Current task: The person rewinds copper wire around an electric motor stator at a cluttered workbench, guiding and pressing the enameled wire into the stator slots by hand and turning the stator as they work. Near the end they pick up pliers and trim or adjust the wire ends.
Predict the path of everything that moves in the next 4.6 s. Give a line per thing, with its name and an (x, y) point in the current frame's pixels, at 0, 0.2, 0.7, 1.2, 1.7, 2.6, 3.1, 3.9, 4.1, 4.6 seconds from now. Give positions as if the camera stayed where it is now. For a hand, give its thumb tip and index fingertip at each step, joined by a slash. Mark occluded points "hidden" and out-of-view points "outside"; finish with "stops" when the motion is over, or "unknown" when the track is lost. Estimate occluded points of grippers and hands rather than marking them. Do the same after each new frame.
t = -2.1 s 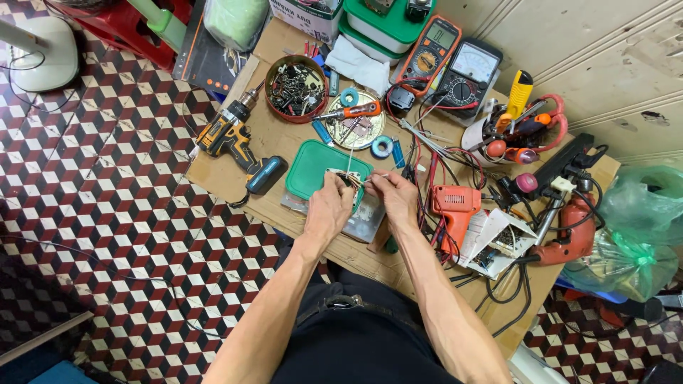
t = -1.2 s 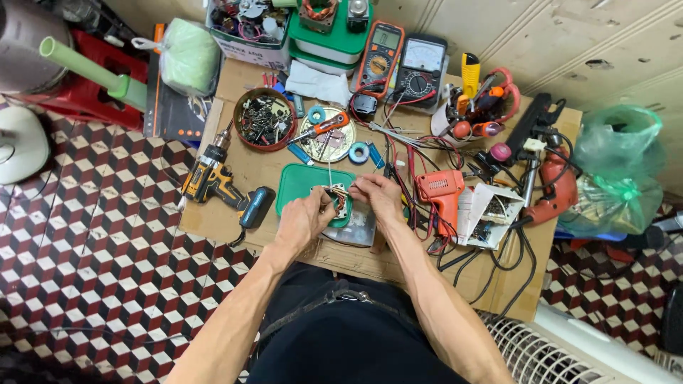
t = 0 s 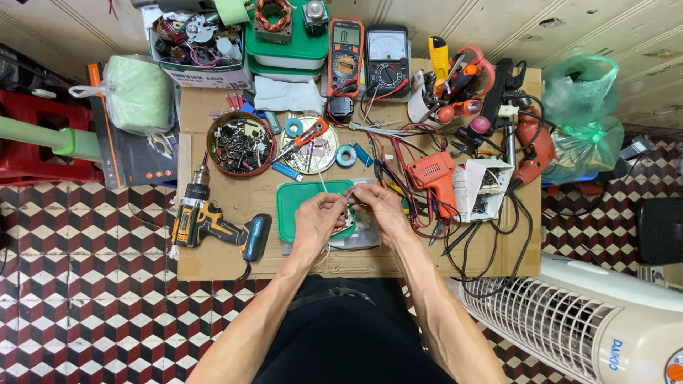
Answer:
left hand: (345, 200)/(344, 202) (345, 199)/(345, 201) (345, 198)/(344, 201) (345, 200)/(344, 197) (348, 203)/(344, 196) (338, 212)/(333, 196) (337, 210)/(341, 200) stops

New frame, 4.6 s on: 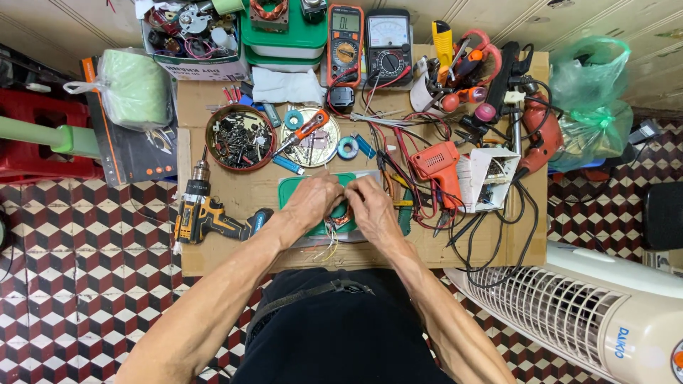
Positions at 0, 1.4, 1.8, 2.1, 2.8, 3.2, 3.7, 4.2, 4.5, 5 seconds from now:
left hand: (338, 198)/(336, 196) (337, 206)/(335, 186) (330, 200)/(331, 192) (330, 202)/(325, 182) (327, 201)/(323, 194) (325, 200)/(324, 196) (327, 202)/(325, 197) (326, 199)/(324, 196) (325, 199)/(325, 198) (326, 195)/(329, 194)
right hand: (350, 191)/(352, 189) (357, 200)/(357, 194) (354, 199)/(353, 196) (356, 199)/(355, 195) (358, 201)/(356, 196) (359, 201)/(356, 194) (359, 202)/(356, 194) (358, 203)/(358, 192) (355, 201)/(358, 187) (357, 197)/(354, 194)

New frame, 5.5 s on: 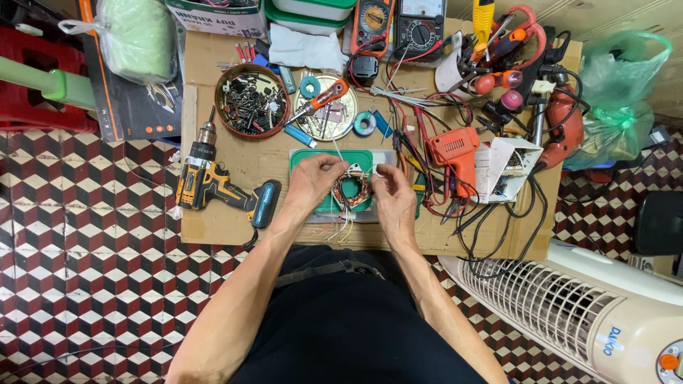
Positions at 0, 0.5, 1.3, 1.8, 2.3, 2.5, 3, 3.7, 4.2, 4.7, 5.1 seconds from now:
left hand: (345, 165)/(341, 165) (342, 185)/(338, 178) (341, 184)/(341, 176) (343, 180)/(343, 173) (344, 180)/(342, 174) (345, 180)/(341, 176) (350, 183)/(347, 163) (351, 182)/(353, 174) stops
right hand: (373, 178)/(373, 171) (367, 170)/(375, 167) (360, 173)/(365, 174) (359, 174)/(365, 174) (359, 174)/(364, 176) (359, 174)/(365, 177) (383, 176)/(382, 174) (373, 184)/(373, 177) (367, 185)/(364, 182) (363, 185)/(357, 181) (373, 177)/(366, 173)

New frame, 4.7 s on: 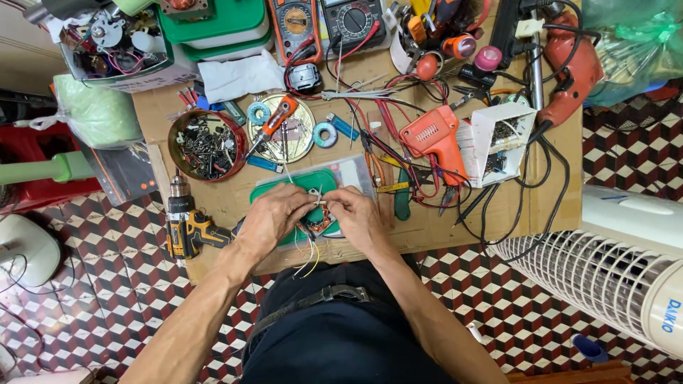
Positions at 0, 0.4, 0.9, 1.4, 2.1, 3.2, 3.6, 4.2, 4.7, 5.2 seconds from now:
right hand: (331, 204)/(325, 200) (335, 196)/(328, 193) (328, 201)/(332, 194) (330, 193)/(332, 195) (328, 197)/(332, 196) (323, 189)/(328, 192) (325, 189)/(328, 189) (324, 193)/(328, 193) (332, 194)/(333, 198) (318, 210)/(320, 204)

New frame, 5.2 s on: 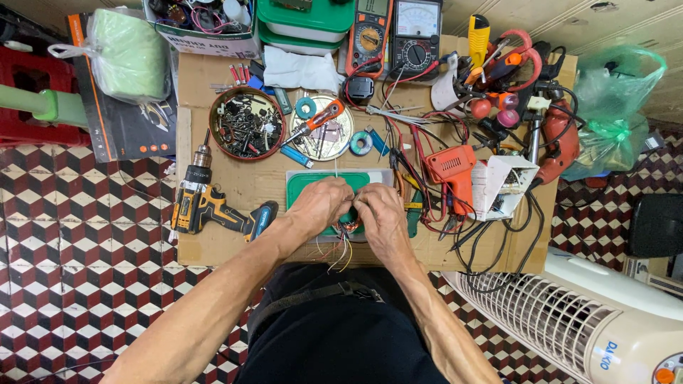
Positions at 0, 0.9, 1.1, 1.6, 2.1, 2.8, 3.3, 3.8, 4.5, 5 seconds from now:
left hand: (346, 206)/(346, 200) (352, 203)/(351, 198) (349, 205)/(348, 197) (348, 210)/(348, 199) (352, 207)/(355, 197) (349, 205)/(352, 195) (344, 213)/(352, 202) (353, 204)/(356, 197) (345, 208)/(352, 199) (329, 208)/(340, 184)
right hand: (357, 204)/(358, 200) (356, 210)/(358, 208) (359, 220)/(362, 212) (355, 214)/(361, 205) (358, 210)/(365, 204) (359, 207)/(364, 201) (356, 217)/(358, 201) (360, 211)/(351, 217) (375, 179)/(366, 188) (368, 226)/(375, 205)

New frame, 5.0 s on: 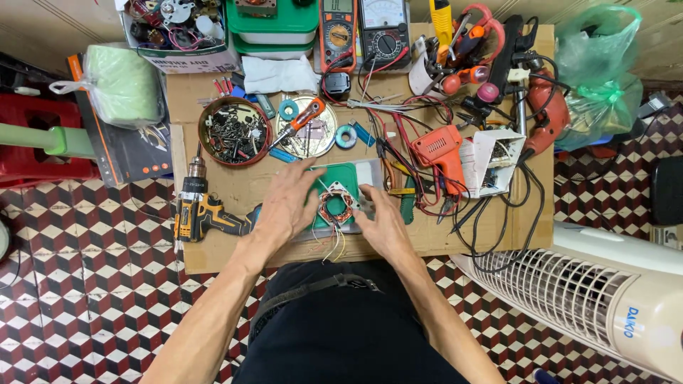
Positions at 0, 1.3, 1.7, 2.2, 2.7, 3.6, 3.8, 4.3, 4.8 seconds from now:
left hand: (313, 194)/(321, 169) (337, 199)/(335, 189) (333, 201)/(336, 187) (339, 202)/(336, 195) stops
right hand: (355, 209)/(361, 189) (347, 192)/(347, 190) (345, 194)/(347, 192) (349, 195)/(354, 194) (349, 191)/(353, 190) (348, 202)/(350, 193) stops

